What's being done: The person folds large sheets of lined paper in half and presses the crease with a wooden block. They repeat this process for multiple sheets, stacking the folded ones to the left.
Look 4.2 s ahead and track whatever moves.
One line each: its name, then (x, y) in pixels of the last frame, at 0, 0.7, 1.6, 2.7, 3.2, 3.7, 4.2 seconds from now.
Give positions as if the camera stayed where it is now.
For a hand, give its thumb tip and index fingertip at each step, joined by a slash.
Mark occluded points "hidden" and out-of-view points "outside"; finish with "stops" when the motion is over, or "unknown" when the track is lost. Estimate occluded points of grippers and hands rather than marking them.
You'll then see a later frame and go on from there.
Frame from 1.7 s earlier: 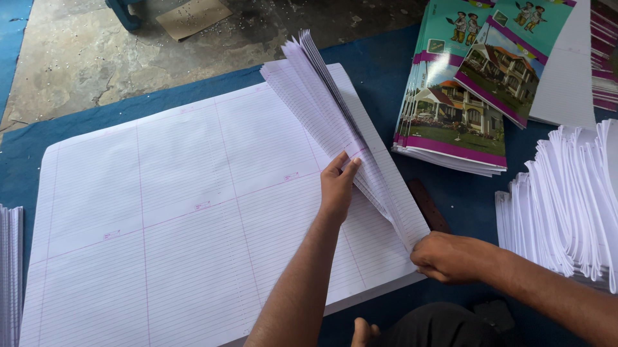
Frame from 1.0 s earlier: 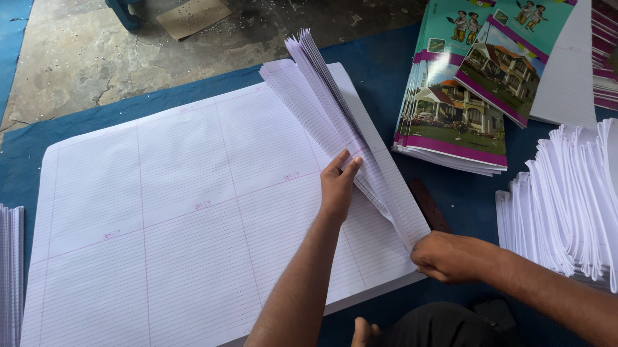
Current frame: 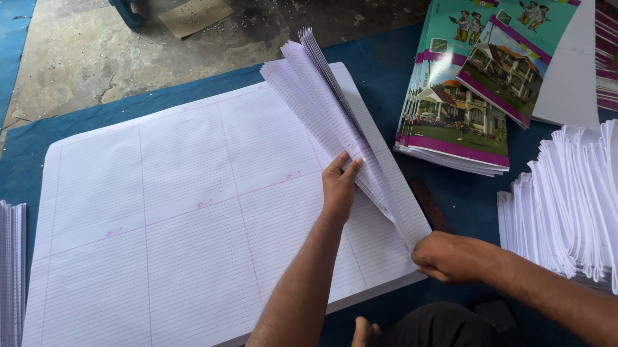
left hand: (359, 160)/(354, 151) (360, 159)/(358, 155) (353, 157)/(361, 164) (429, 291)/(412, 209) (412, 290)/(409, 217) (418, 294)/(420, 228) (417, 289)/(415, 225)
right hand: (419, 273)/(435, 275) (419, 275)/(437, 276) (381, 186)/(394, 191) (407, 161)/(397, 169) (405, 168)/(406, 169) stops

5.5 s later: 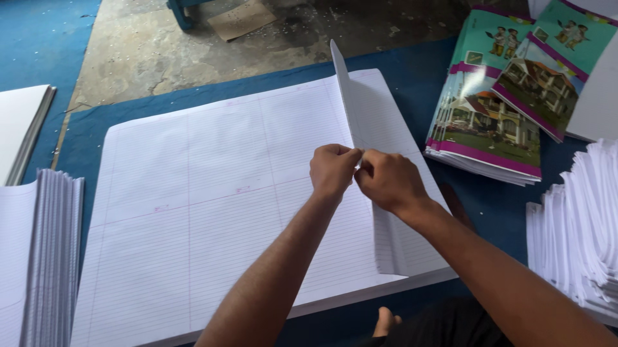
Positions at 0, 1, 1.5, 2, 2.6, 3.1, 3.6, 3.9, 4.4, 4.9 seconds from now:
bunch of large lined paper sheets: (274, 185) (252, 191) (215, 198) (190, 205) stops
left hand: (359, 151)/(354, 160) (201, 203)/(195, 208) (145, 214)/(140, 220) (109, 223)/(105, 227) (105, 226)/(102, 230) (107, 226)/(98, 227) (107, 226)/(103, 228) (105, 227)/(102, 228) (102, 227)/(97, 223) (220, 234)/(202, 198)
right hand: (358, 170)/(365, 173) (289, 202)/(305, 166) (258, 206)/(273, 164) (238, 209)/(254, 168) unknown

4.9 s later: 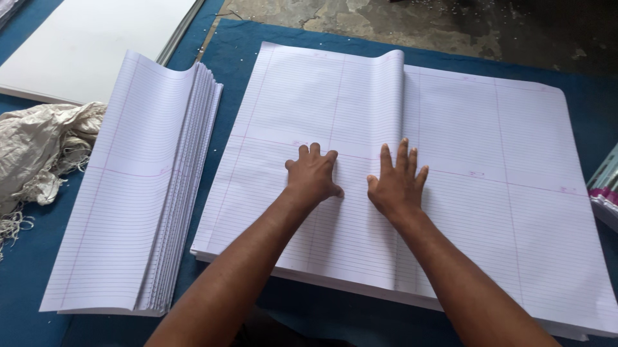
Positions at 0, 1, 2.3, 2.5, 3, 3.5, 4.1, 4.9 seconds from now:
dark wooden block: hidden hidden outside outside (494, 197) (404, 208) (415, 174) (412, 91)
left hand: (341, 198)/(331, 157) (342, 200)/(343, 151) (339, 202)/(343, 151) stops
right hand: (370, 180)/(387, 147) (540, 207)/(543, 199) (604, 269)/(616, 274) (615, 249)/outside (479, 198)/(469, 169) (398, 213)/(382, 190) (413, 183)/(396, 160) (409, 100)/(406, 78)

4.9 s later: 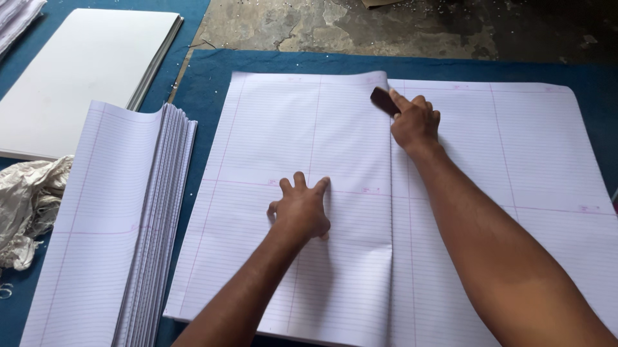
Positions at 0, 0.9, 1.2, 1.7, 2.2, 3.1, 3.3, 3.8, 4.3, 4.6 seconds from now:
bunch of large lined paper sheets: (301, 191) (298, 191) (290, 196) (290, 200) (291, 203) (290, 200) (289, 200) (294, 198) (311, 200) (345, 203)
dark wooden block: (396, 111) (392, 123) (388, 165) (387, 262) (400, 323) (468, 228) (493, 222) (504, 227) stops
left hand: (322, 239)/(326, 180) (322, 239)/(325, 179) (321, 240)/(323, 185) (321, 244)/(317, 190) (322, 244)/(317, 192) (321, 245)/(317, 196) (320, 244)/(317, 193) (323, 244)/(307, 214) (237, 213)/(222, 200) (250, 213)/(230, 206)
right hand: (397, 115)/(392, 91) (396, 129)/(385, 107) (393, 171)/(378, 147) (394, 269)/(370, 249) (410, 328)/(378, 312) (472, 242)/(464, 210) (492, 231)/(493, 208) (392, 215)/(401, 210) (399, 203)/(400, 214) (440, 202)/(440, 214)

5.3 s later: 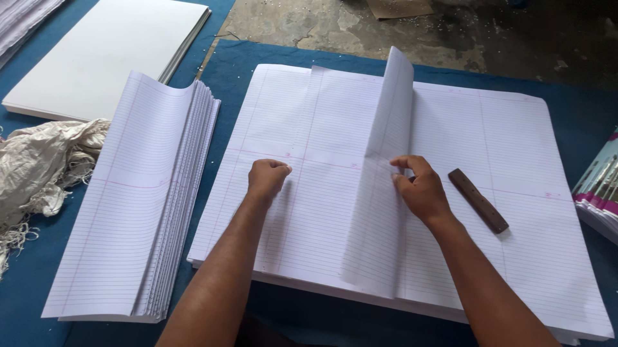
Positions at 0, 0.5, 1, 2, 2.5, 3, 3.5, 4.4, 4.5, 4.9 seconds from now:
bunch of large lined paper sheets: (362, 172) (346, 172) (334, 169) (329, 168) (328, 167) (328, 167) (329, 168) (334, 170) stops
left hand: (289, 170)/(286, 171) (301, 173)/(289, 173) (305, 181)/(287, 170) (295, 177)/(286, 171) (293, 177)/(287, 170) (294, 176)/(288, 171) (288, 176)/(287, 170) (303, 186)/(303, 179) (305, 196)/(303, 179) (307, 201)/(305, 171)
right hand: (393, 178)/(393, 165) (364, 179)/(387, 155) (335, 174)/(355, 149) (343, 170)/(364, 143) (337, 174)/(360, 144) (337, 176)/(361, 144) (334, 177)/(358, 147) (460, 196)/(474, 181) (468, 208)/(482, 200) (463, 202)/(470, 196)

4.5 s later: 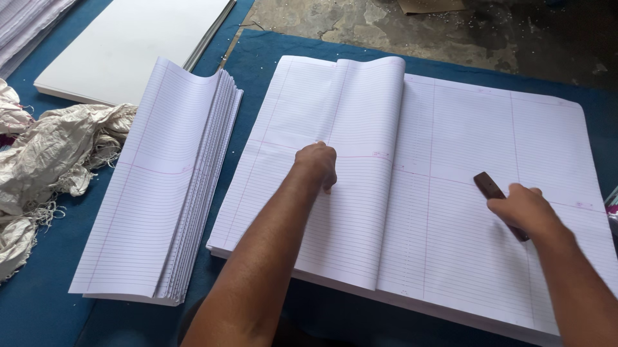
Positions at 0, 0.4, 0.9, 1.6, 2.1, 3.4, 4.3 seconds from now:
dark wooden block: (502, 205) (494, 200) (401, 174) (396, 194) (401, 150) (413, 80) (408, 104)
left hand: (326, 188)/(324, 171) (328, 193)/(327, 163) (330, 191)/(339, 141) (330, 190)/(341, 138) (330, 190)/(342, 138) (326, 186)/(341, 137) (327, 190)/(342, 143)
right hand: (494, 210)/(509, 204) (489, 204)/(497, 198) (402, 178)/(391, 157) (392, 202)/(385, 182) (398, 159)/(394, 138) (409, 85)/(414, 70) (405, 113)/(404, 95)

